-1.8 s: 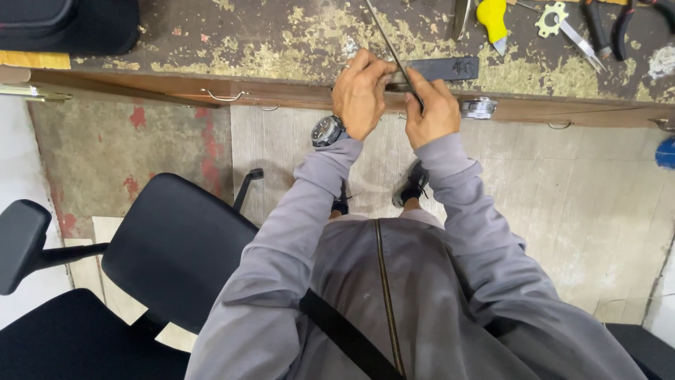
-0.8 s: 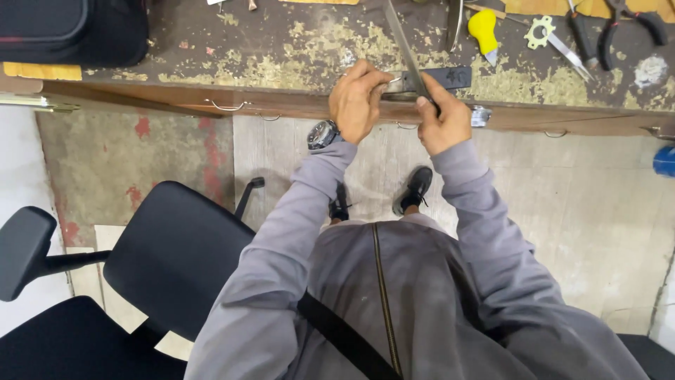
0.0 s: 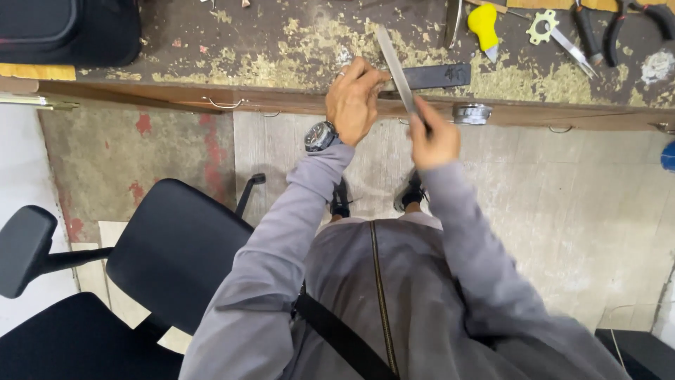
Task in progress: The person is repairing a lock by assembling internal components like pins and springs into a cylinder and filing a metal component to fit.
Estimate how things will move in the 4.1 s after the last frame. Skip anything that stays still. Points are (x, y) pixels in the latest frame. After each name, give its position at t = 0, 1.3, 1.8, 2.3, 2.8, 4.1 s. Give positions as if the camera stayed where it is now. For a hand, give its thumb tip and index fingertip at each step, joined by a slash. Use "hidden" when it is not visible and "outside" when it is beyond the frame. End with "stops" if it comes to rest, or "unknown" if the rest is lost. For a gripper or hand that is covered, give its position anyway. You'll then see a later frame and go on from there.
flat metal file with black handle: (402, 84) (403, 106) (408, 46) outside stops
small silver key: (384, 80) (379, 79) (408, 68) (539, 0) outside outside
left hand: (378, 74)/(385, 77) (383, 76)/(381, 78) (411, 71)/(413, 55) (527, 10)/(531, 1) outside outside
right hand: (414, 114)/(414, 91) (415, 131)/(412, 113) (423, 78)/(422, 65) (524, 38)/(540, 3) outside outside

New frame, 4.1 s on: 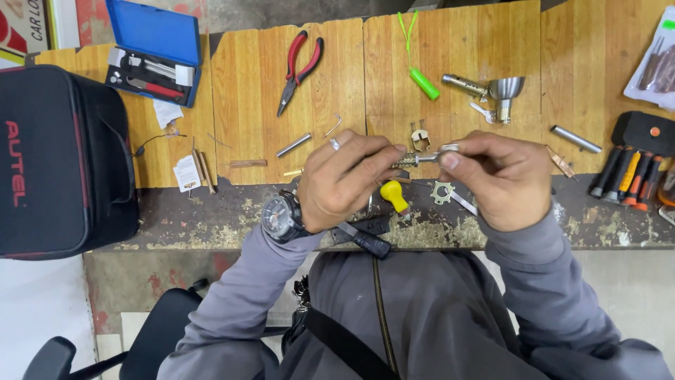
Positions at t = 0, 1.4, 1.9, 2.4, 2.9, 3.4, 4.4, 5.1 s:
flat metal file with black handle: (353, 233) (353, 233) (353, 233) (353, 233) (353, 233) (353, 233) (322, 239) (332, 269)
small silver key: (441, 154) (445, 179) (454, 168) (455, 167) (489, 151) (447, 174) (323, 229) (327, 224)
brass lock cylinder plug: (406, 160) (404, 177) (399, 178) (404, 177) (362, 107) (356, 129) hidden hidden
left hand: (400, 166)/(403, 149) (401, 179)/(397, 174) (416, 194)/(400, 163) (417, 195)/(410, 164) (361, 114)/(361, 102) (379, 145)/(378, 148) (322, 230)/(325, 226) (324, 225)/(327, 225)
right hand: (443, 159)/(446, 158) (436, 181)/(441, 172) (439, 182)/(454, 152) (442, 182)/(450, 161) (510, 153)/(504, 155) (460, 183)/(461, 177) (348, 242)/(343, 226) (356, 281)/(357, 260)

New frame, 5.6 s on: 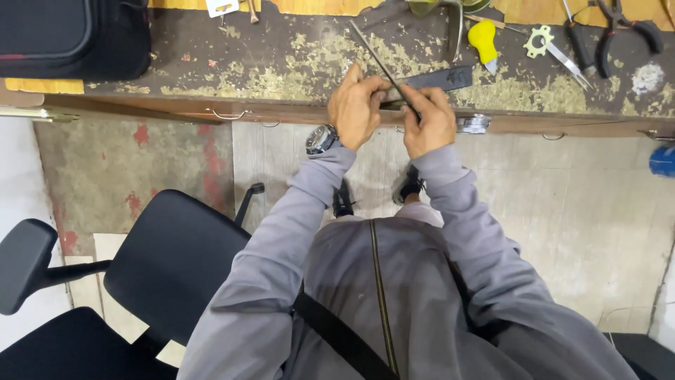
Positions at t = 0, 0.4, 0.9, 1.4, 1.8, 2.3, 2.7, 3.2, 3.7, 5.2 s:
flat metal file with black handle: (390, 78) (396, 90) (394, 69) (398, 76) (390, 72) (391, 72) (395, 77) (394, 75) (387, 58) (383, 83)
right hand: (407, 105)/(404, 82) (413, 132)/(410, 110) (409, 98)/(405, 79) (412, 101)/(405, 88) (403, 95)/(400, 73) (401, 95)/(399, 75) (406, 112)/(405, 88) (408, 111)/(405, 91) (400, 101)/(396, 78) (405, 121)/(404, 97)

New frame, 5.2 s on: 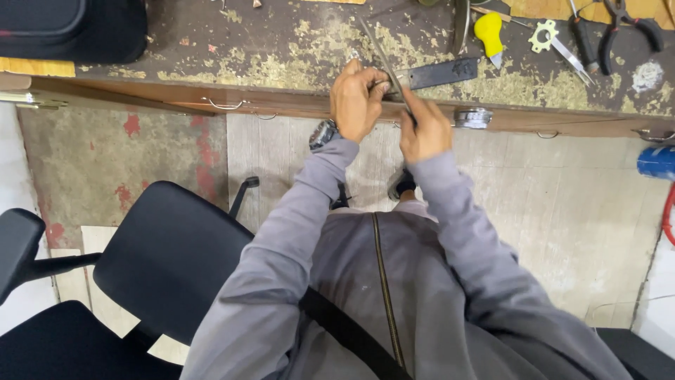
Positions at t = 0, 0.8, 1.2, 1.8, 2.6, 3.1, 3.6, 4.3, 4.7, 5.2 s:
flat metal file with black handle: (392, 76) (417, 57) (396, 75) (383, 70) (520, 26) outside stops
small silver key: (382, 82) (391, 78) (382, 83) (378, 87) (394, 45) outside outside outside outside outside
left hand: (388, 84)/(385, 83) (385, 84)/(387, 84) (385, 84)/(387, 80) (386, 83)/(382, 83) (395, 58)/(395, 47) (536, 13)/(526, 7) outside outside outside outside
right hand: (409, 117)/(408, 92) (426, 92)/(423, 65) (407, 99)/(402, 77) (405, 111)/(399, 85) (475, 79)/(470, 69) (544, 33)/(546, 14) outside outside outside outside

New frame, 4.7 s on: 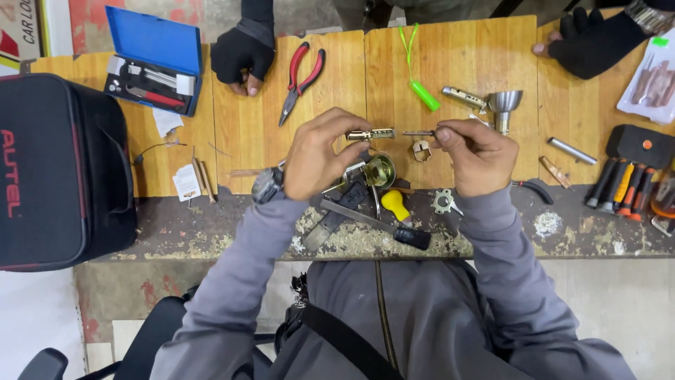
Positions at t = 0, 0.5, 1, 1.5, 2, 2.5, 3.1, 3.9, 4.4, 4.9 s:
small silver key: (424, 133) (439, 151) (447, 159) (444, 156) (443, 154) (454, 164) (454, 168) (455, 167) (452, 170) (451, 185)
brass lock cylinder plug: (371, 134) (385, 153) (402, 162) (400, 164) (399, 168) (407, 175) (407, 179) (408, 176) (409, 177) (409, 183)
left hand: (367, 143)/(372, 126) (377, 164)/(382, 144) (391, 172)/(396, 155) (391, 175)/(395, 157) (395, 181)/(398, 160) (402, 185)/(410, 164) (412, 190)/(423, 165) (409, 189)/(417, 161) (406, 185)/(414, 167) (401, 185)/(411, 174)
right hand: (438, 132)/(440, 126) (448, 147)/(452, 143) (448, 155)/(453, 151) (443, 156)/(445, 153) (439, 164)/(435, 154) (445, 171)/(447, 154) (443, 173)/(444, 158) (444, 174)/(446, 161) (440, 179)/(443, 166) (436, 188)/(445, 178)

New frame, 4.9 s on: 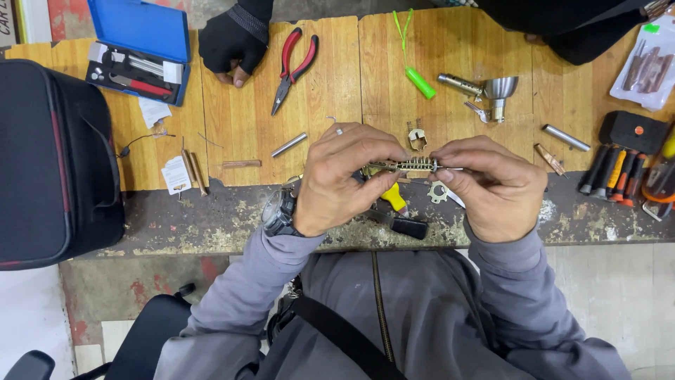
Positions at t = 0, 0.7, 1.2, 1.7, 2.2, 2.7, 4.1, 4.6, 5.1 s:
flat metal file with black handle: (390, 222) (390, 222) (390, 222) (360, 200) (319, 209) (316, 204) (315, 204) (333, 223) (321, 202)
small silver key: (450, 168) (491, 164) (475, 181) (372, 206) (309, 222) stops
brass lock cylinder plug: (408, 165) (340, 114) (332, 120) (332, 120) hidden hidden hidden hidden hidden
left hand: (401, 167)/(410, 155) (347, 118)/(342, 109) (395, 165)/(397, 159) (305, 224)/(309, 217) (308, 227)/(310, 221) (306, 228)/(310, 223) (310, 226)/(311, 220) (309, 227)/(309, 226) (308, 228)/(311, 227)
right hand: (434, 172)/(444, 160) (504, 171)/(507, 160) (473, 192)/(478, 185) (386, 222)/(381, 209) (333, 232)/(323, 215) (329, 221)/(320, 206) (336, 232)/(323, 215) (343, 245)/(332, 234) (336, 229)/(325, 212)

